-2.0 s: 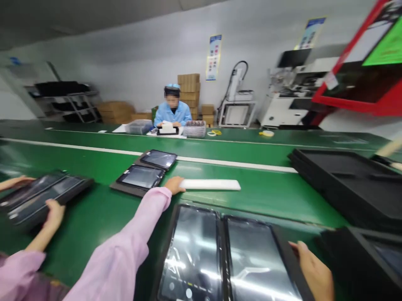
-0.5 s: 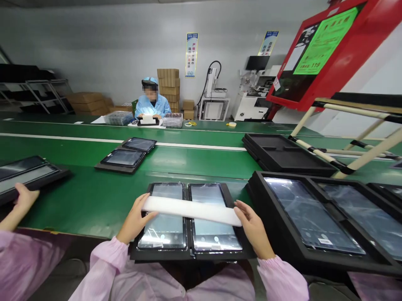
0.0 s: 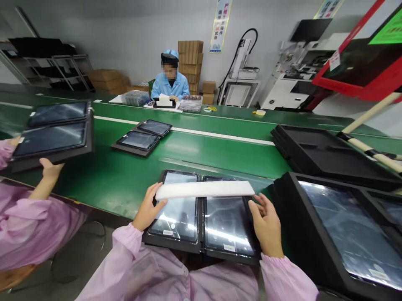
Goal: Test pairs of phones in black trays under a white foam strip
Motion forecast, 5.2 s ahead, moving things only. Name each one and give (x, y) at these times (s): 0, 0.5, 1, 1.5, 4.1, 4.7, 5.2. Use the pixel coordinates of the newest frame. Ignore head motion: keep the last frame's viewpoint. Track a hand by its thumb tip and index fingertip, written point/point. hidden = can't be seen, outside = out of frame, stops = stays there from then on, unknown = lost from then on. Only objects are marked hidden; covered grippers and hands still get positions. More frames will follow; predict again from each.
white foam strip: (205, 189) (205, 197) (207, 199) (208, 190) stops
black tray with two tablets: (201, 217) (201, 216) (202, 217) (202, 215) (202, 207) (201, 201) (203, 201)
left hand: (165, 198)/(162, 184) (161, 197)/(159, 181) (158, 202)/(151, 184) (160, 237)/(165, 221) (168, 210)/(157, 189) unknown
right hand: (250, 201)/(257, 194) (255, 204)/(256, 204) (256, 208)/(260, 206) (262, 221)/(267, 220) (270, 234)/(259, 233) (251, 230)/(256, 219) (235, 227)/(254, 214)

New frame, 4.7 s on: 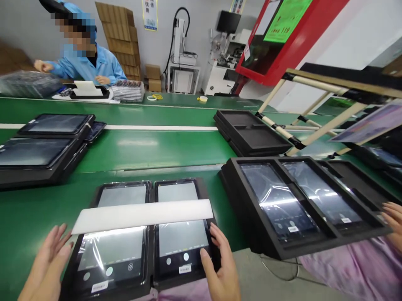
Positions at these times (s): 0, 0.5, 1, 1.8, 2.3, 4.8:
white foam strip: (144, 215) (144, 215) (144, 215) (144, 215) (144, 215) (278, 185)
black tray with two tablets: (150, 234) (152, 233) (152, 233) (151, 243) stops
right hand: (208, 250)/(212, 229) (192, 254)/(208, 226) (211, 252)/(211, 229) (209, 258)/(211, 233) (209, 258)/(210, 233) unknown

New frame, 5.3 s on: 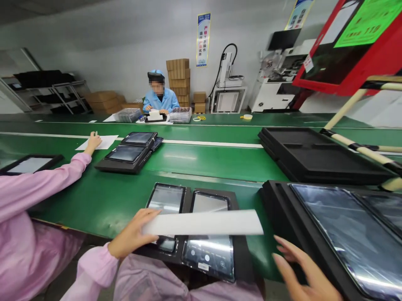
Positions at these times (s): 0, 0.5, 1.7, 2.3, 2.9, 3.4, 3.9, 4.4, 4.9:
white foam strip: (202, 223) (192, 209) (191, 210) (192, 210) (188, 214) (188, 208) stops
black tray with two tablets: (187, 230) (182, 227) (186, 225) (185, 228) (185, 227) (186, 222) (188, 217) (186, 224) (186, 224)
left hand: (157, 236)/(163, 212) (158, 191)/(159, 180) (155, 183)/(160, 181) (154, 199)/(157, 193) (150, 204)/(152, 199) (145, 216)/(142, 206) (152, 226)/(143, 210) (147, 237)/(140, 217) (155, 248)/(146, 217)

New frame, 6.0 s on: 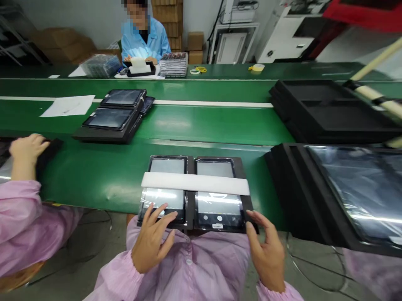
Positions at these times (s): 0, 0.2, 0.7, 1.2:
left hand: (169, 231)/(178, 215) (163, 218)/(168, 203) (165, 186)/(163, 169) (166, 186)/(166, 169)
right hand: (248, 224)/(252, 212) (244, 230)/(242, 218) (260, 229)/(260, 219) (260, 228)/(261, 218)

